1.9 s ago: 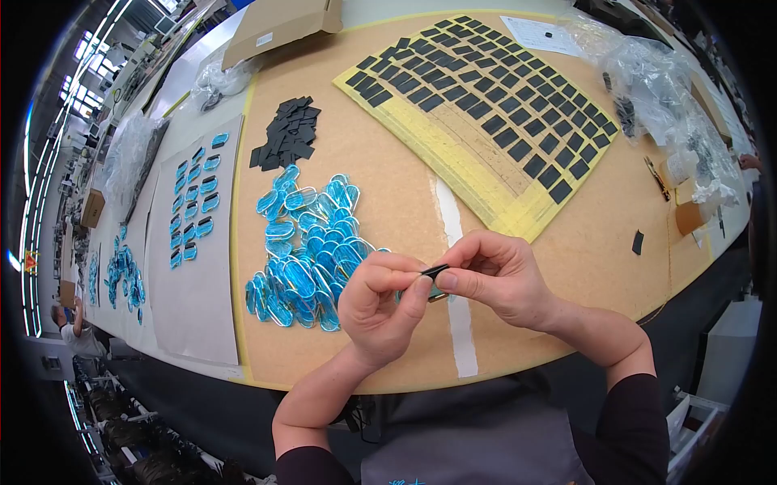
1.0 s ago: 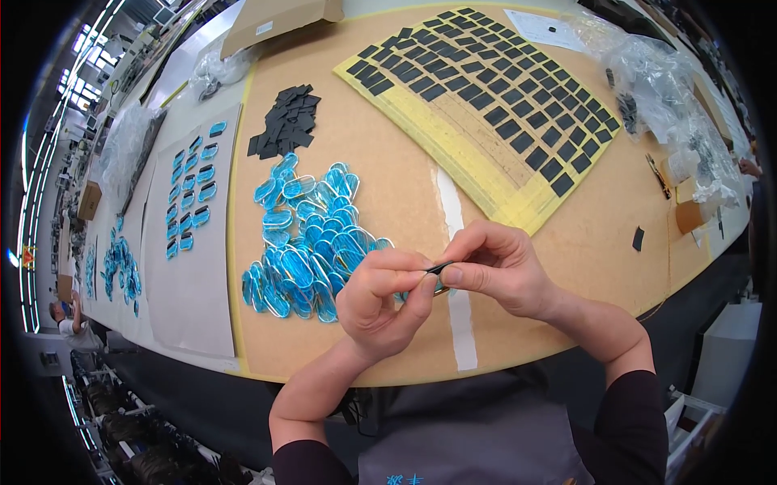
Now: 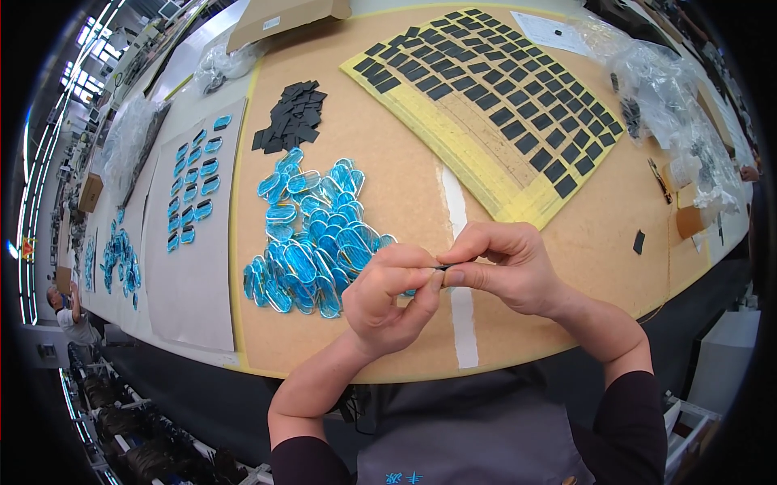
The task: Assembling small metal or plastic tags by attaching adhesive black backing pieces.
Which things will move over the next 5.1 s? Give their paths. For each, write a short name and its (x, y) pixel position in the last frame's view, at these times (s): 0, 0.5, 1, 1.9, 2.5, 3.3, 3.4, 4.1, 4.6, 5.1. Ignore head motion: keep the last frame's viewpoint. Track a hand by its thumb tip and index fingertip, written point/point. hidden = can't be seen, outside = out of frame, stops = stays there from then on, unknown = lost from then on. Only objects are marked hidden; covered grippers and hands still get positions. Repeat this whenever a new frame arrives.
blue oval tag with black strip: (442, 273) (445, 270) (449, 270) (453, 265) (455, 268) (454, 269) (453, 269) (436, 266) (435, 277) (425, 255)
left hand: (438, 276)/(426, 275) (436, 275)/(425, 264) (436, 274)/(426, 270) (441, 275)/(430, 246) (438, 274)/(436, 258) (437, 274)/(436, 263) (436, 274)/(436, 263) (416, 262)/(410, 253) (423, 261)/(421, 255) (418, 241)/(429, 246)
right hand: (452, 277)/(443, 259) (461, 268)/(454, 254) (454, 277)/(449, 261) (465, 263)/(466, 256) (465, 264)/(464, 257) (459, 269)/(460, 260) (457, 268)/(458, 259) (463, 258)/(463, 254) (454, 269)/(460, 266) (456, 246)/(455, 254)

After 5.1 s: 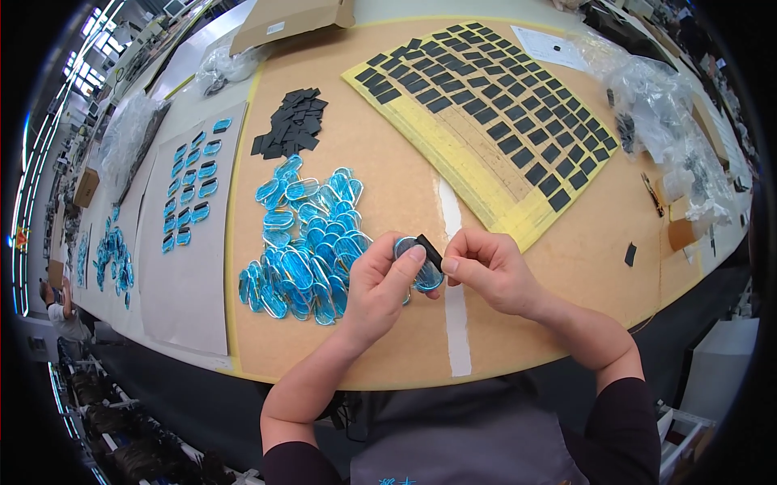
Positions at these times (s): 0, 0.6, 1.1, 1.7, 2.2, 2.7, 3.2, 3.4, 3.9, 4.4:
blue oval tag with black strip: (422, 264) (431, 273) (439, 293) (431, 310) (429, 309) (405, 283) (419, 270) (429, 267) stops
white paper sheet: (549, 48) (549, 48) (549, 48) (549, 48) (549, 48) (549, 48) (545, 45) (557, 51) (584, 66) (589, 70)
small black ring: (556, 47) (556, 47) (556, 47) (556, 47) (556, 47) (556, 47) (556, 47) (563, 52) (581, 65) (597, 78)
left hand: (416, 251)/(426, 256) (432, 264)/(449, 274) (435, 285)/(452, 296) (432, 281)/(436, 297) (424, 274)/(423, 297) (395, 252)/(404, 271) (420, 246)/(418, 268) (426, 247)/(420, 270) (428, 248)/(426, 271) (429, 250)/(431, 271)
right hand: (452, 256)/(451, 264) (455, 273)/(460, 297) (455, 293)/(445, 312) (450, 299)/(460, 313) (444, 294)/(451, 307) (497, 107)/(487, 110) (538, 58)/(540, 48) unknown

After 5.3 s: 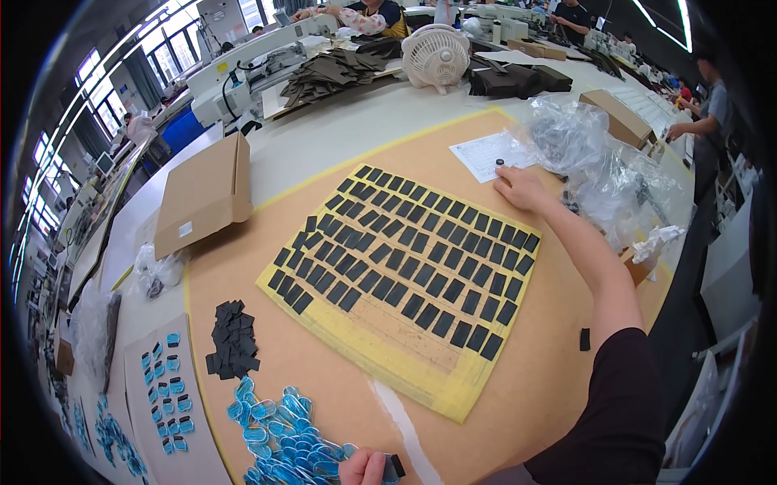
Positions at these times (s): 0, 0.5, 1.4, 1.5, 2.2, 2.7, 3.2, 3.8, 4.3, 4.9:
blue oval tag with black strip: (391, 468) (395, 468) (392, 482) (394, 482) (402, 483) outside (393, 481) (403, 480) (387, 484) outside
left hand: (384, 452)/(388, 467) (381, 457)/(386, 462) (371, 465)/(389, 472) (377, 468)/(391, 476) (389, 479)/(401, 481) (392, 479)/outside (387, 476)/(404, 484) (400, 482)/outside (381, 479)/(401, 482) (389, 477)/outside
right hand: (499, 183)/(501, 172) (439, 327)/(437, 325) (395, 465)/(403, 474) (395, 463)/(403, 472) (412, 480)/(417, 480) outside (410, 484)/(422, 480) (420, 482)/(433, 481) outside outside

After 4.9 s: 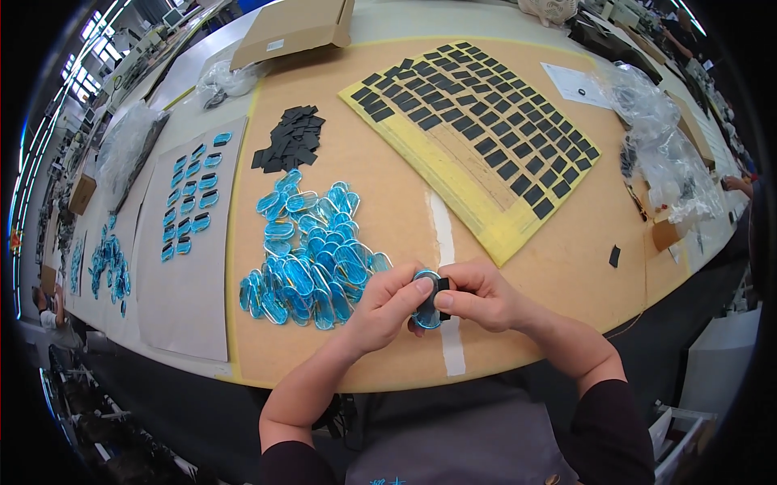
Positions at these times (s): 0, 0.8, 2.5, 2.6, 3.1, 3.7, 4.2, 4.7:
blue oval tag with black strip: (430, 299) (435, 320) (435, 290) (435, 292) (428, 291) (375, 255) (201, 249) (203, 240)
left hand: (426, 278)/(431, 300) (436, 297)/(438, 305) (431, 293)/(427, 282) (426, 296)/(427, 290) (419, 290)/(415, 286) (355, 247)/(358, 242) (189, 242)/(186, 239) (210, 246)/(205, 242)
right hand: (441, 301)/(436, 311) (452, 304)/(461, 324) (441, 298)/(445, 289) (442, 301)/(446, 292) (441, 292)/(448, 285) (454, 263)/(452, 261) (438, 272)/(436, 269) (437, 277)/(435, 274)

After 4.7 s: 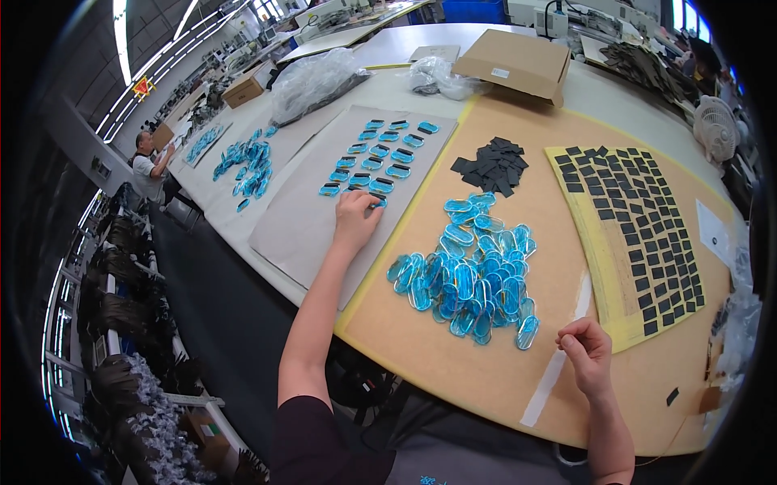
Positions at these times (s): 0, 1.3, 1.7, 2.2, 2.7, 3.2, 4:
blue oval tag: (527, 332) (527, 332) (527, 332) (527, 332) (524, 325) (578, 343) (588, 330)
right hand: (566, 339)/(565, 336) (612, 229)/(610, 217) (612, 252)/(608, 240) (530, 350)/(532, 324) (516, 337)/(529, 321) (578, 338)/(577, 316) (586, 338)/(586, 322)

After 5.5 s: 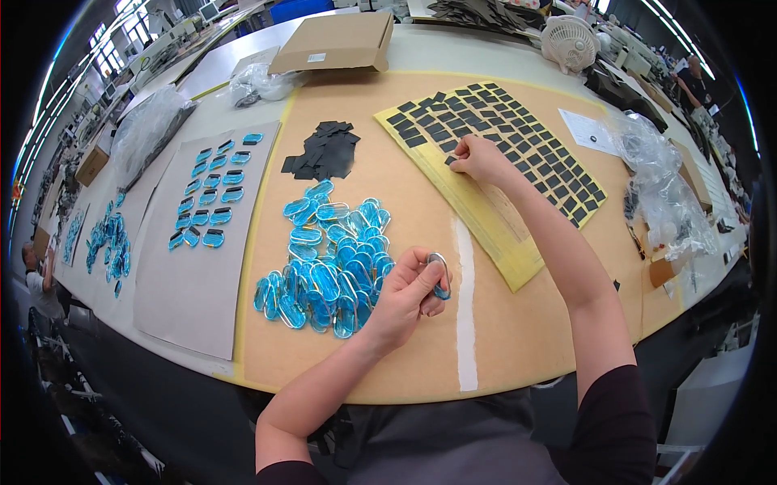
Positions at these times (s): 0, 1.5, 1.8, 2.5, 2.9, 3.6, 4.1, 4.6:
blue oval tag: (438, 276) (452, 279) (450, 279) (453, 281) (455, 284) (482, 307) (478, 285) (477, 284)
black rectangular backing piece: (450, 160) (452, 262) (450, 272) (453, 278) (449, 283) (464, 305) (456, 281) (458, 283)
left hand: (436, 264)/(437, 270) (450, 280)/(452, 255) (449, 281)/(454, 256) (451, 285)/(453, 252) (451, 288)/(453, 255) (449, 310)/(457, 296) (442, 296)/(437, 284) (445, 299)/(441, 284)
right hand: (455, 166)/(462, 154) (463, 261)/(464, 254) (463, 268)/(461, 263) (467, 274)/(461, 270) (463, 279)/(459, 276) (469, 303)/(464, 286) (479, 293)/(472, 269) (472, 297)/(478, 287)

